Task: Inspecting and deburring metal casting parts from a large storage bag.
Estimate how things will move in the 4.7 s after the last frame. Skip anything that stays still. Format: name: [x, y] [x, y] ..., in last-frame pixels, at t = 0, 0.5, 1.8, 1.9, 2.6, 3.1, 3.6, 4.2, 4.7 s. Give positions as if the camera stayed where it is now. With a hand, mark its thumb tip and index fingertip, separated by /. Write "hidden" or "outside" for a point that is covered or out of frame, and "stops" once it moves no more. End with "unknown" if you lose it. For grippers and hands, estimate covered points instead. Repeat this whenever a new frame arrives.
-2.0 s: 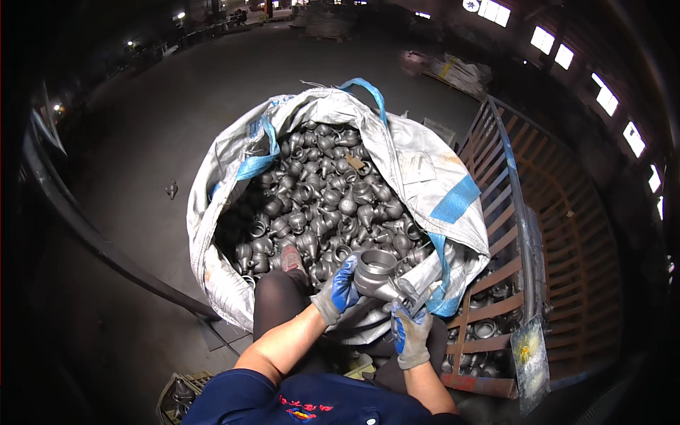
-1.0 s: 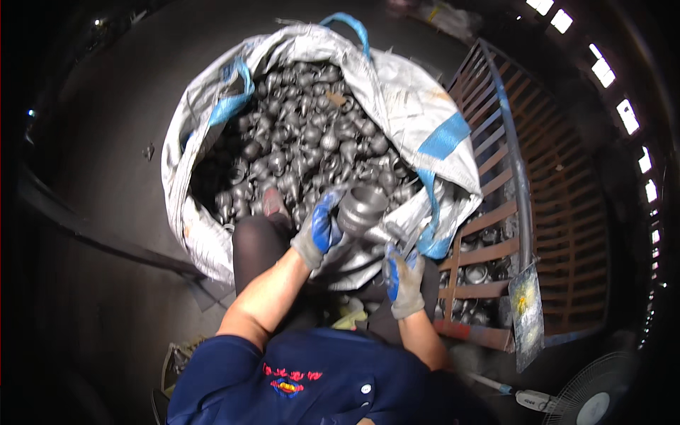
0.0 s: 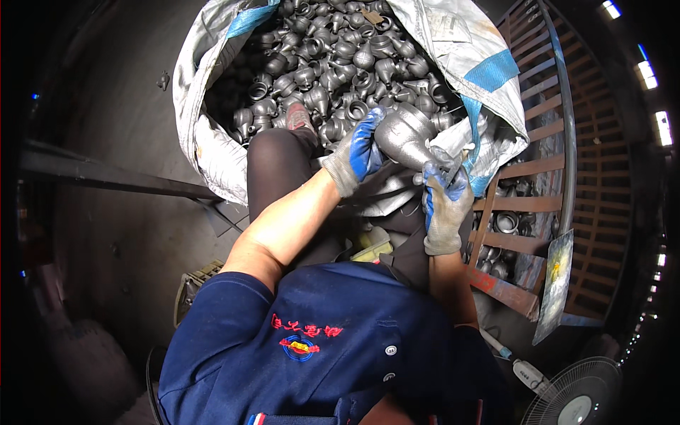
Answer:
grey metal valve casting: [406, 136] [420, 168] [404, 119] [404, 120] [408, 125] [410, 159] [414, 169] [426, 158] [399, 148]
slim metal hand tool: [455, 167] [473, 162] [417, 154] [417, 155] [420, 162] [466, 163] [469, 172] [469, 185] hidden
left hand: [378, 109]/[394, 109] [408, 174]/[424, 149] [403, 148]/[414, 138] [405, 149]/[415, 139] [399, 165]/[407, 154] [401, 147]/[399, 153] [411, 174]/[412, 166] [384, 126]/[396, 131] [371, 112]/[405, 119]
right hand: [428, 170]/[439, 155] [444, 173]/[447, 160] [423, 183]/[425, 161] [423, 183]/[424, 161] [434, 189]/[432, 165] [449, 188]/[451, 166] [439, 179]/[447, 157] [462, 176]/[464, 166] [452, 171]/[451, 147]

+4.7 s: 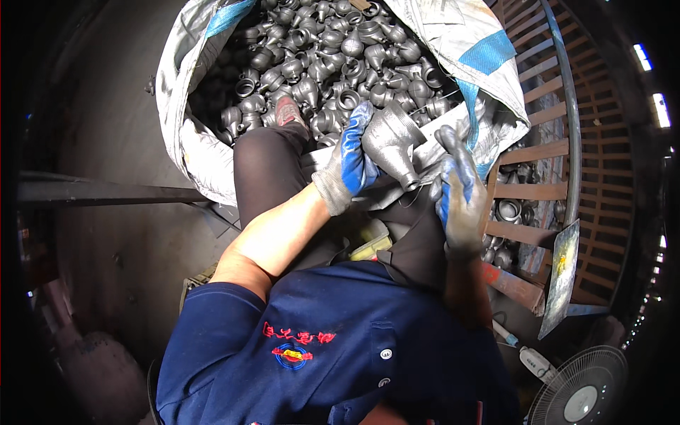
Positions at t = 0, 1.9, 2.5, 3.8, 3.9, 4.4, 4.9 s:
grey metal valve casting: [392, 140] [407, 147] [405, 161] hidden hidden hidden hidden
left hand: [360, 104]/[397, 108] [383, 111]/[389, 123] [392, 126]/[394, 131] [553, 97]/[552, 96] [471, 46]/[472, 41] [233, 124]/[230, 128] [335, 118]/[340, 115]
right hand: [451, 163]/[448, 137] [456, 168]/[437, 165] [457, 165]/[434, 169] [401, 183]/[394, 176] [420, 188]/[408, 178] [401, 203]/[402, 184] [401, 189]/[386, 186]

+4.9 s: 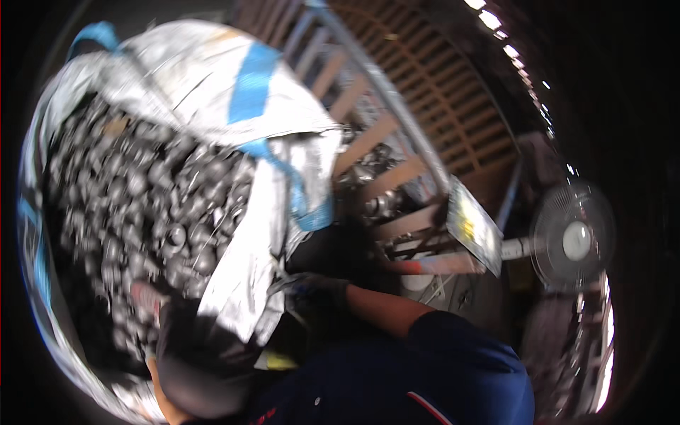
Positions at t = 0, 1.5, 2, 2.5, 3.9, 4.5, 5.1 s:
grey metal valve casting: hidden [235, 293] [241, 318] [212, 264] [243, 244] [237, 253] [263, 274]
slim metal hand tool: hidden [260, 269] [258, 241] [278, 242] [329, 237] [314, 243] [315, 238]
left hand: [183, 262]/[184, 253] [217, 300]/[205, 257] [250, 286]/[248, 253] [191, 259]/[200, 238] [208, 249]/[208, 227] [192, 243]/[204, 228] [223, 265]/[213, 232]
right hand: [286, 290]/[273, 294] [249, 292]/[246, 280] [258, 280]/[242, 266] [272, 263]/[261, 255] [301, 251]/[294, 239] [294, 269]/[287, 245] [296, 267]/[289, 239]

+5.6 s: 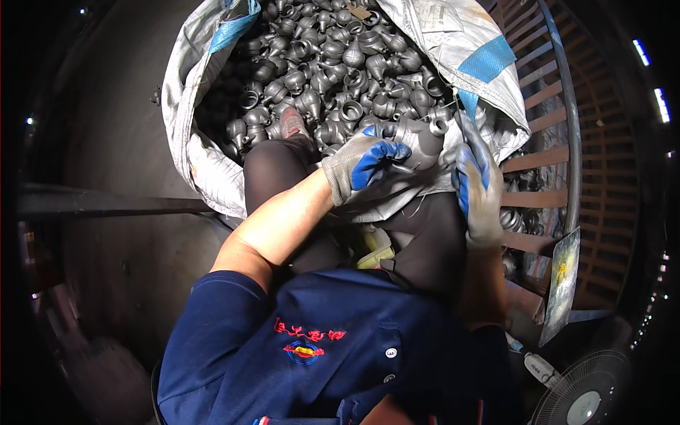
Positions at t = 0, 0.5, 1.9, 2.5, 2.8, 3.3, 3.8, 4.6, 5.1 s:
grey metal valve casting: [415, 142] [400, 106] [401, 104] [400, 102] [401, 104] [401, 107] [407, 134] [417, 142] [427, 168]
slim metal hand tool: [464, 130] [424, 142] [422, 138] [418, 139] [419, 139] [417, 142] [464, 140] [458, 142] [478, 151]
left hand: [409, 155]/[424, 145] [402, 143]/[407, 130] [402, 151]/[406, 136] [403, 142]/[408, 122] [400, 154]/[408, 142] [389, 151]/[401, 138] [403, 129]/[409, 124] [406, 159]/[413, 142] [418, 184]/[427, 143]
right hand: [457, 154]/[462, 123] [434, 178]/[437, 148] [437, 177]/[437, 151] [436, 176]/[435, 148] [436, 178]/[435, 152] [431, 178]/[430, 154] [434, 164]/[449, 135] [427, 160]/[443, 133] [439, 164]/[452, 149]

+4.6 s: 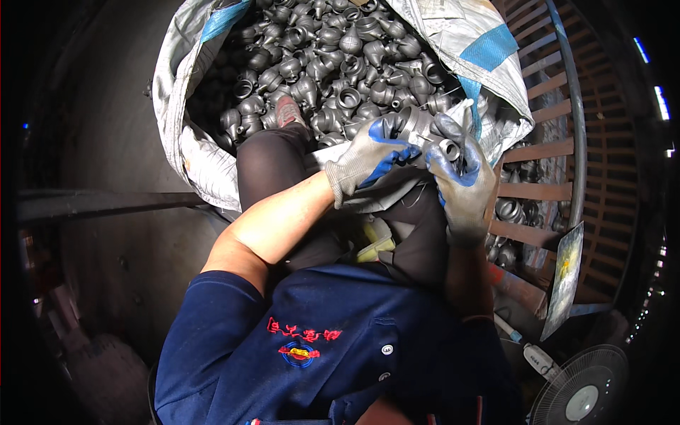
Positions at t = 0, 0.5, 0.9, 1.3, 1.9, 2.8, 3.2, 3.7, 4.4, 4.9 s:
grey metal valve casting: [421, 132] [431, 159] [434, 156] [436, 157] [438, 159] [423, 139] [421, 135] [417, 132] [420, 140] [423, 140]
slim metal hand tool: [464, 133] [484, 142] [495, 150] [500, 151] [501, 155] [490, 163] [487, 151] [493, 154] [475, 155] [479, 160]
left hand: [409, 149]/[415, 131] [421, 175]/[430, 133] [425, 179]/[436, 149] [425, 181]/[437, 150] [430, 176]/[446, 137] [400, 130]/[407, 116] [389, 111]/[396, 108] [384, 107]/[389, 104] [407, 114]/[416, 115] [396, 120]/[403, 114]
right hand: [431, 151]/[449, 123] [444, 155]/[457, 139] [455, 155]/[467, 138] [458, 157]/[471, 138] [459, 159]/[470, 143] [469, 154]/[471, 145] [465, 154]/[472, 136] [472, 153]/[479, 134] [445, 163]/[455, 156] [463, 161]/[465, 152]

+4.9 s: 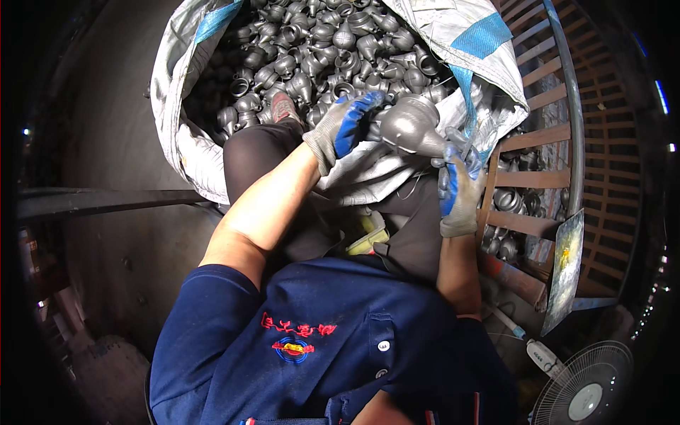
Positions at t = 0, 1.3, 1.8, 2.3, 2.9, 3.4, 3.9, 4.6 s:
grey metal valve casting: [410, 126] [615, 158] hidden hidden hidden hidden hidden hidden
slim metal hand tool: [470, 145] hidden [420, 183] hidden hidden hidden hidden [414, 120]
left hand: [381, 108]/[390, 102] [605, 131]/[607, 129] [314, 11]/[320, 4] [261, 141]/[254, 142] [279, 172]/[280, 156] [285, 159]/[284, 158] [272, 151]/[272, 151] [310, 103]/[319, 69]
right hand: [452, 147]/[455, 137] [418, 184]/[405, 185] [431, 179]/[413, 179] [414, 202]/[415, 194] [414, 202]/[409, 194] [412, 199]/[406, 193] [415, 191]/[403, 191] [389, 137]/[393, 111]

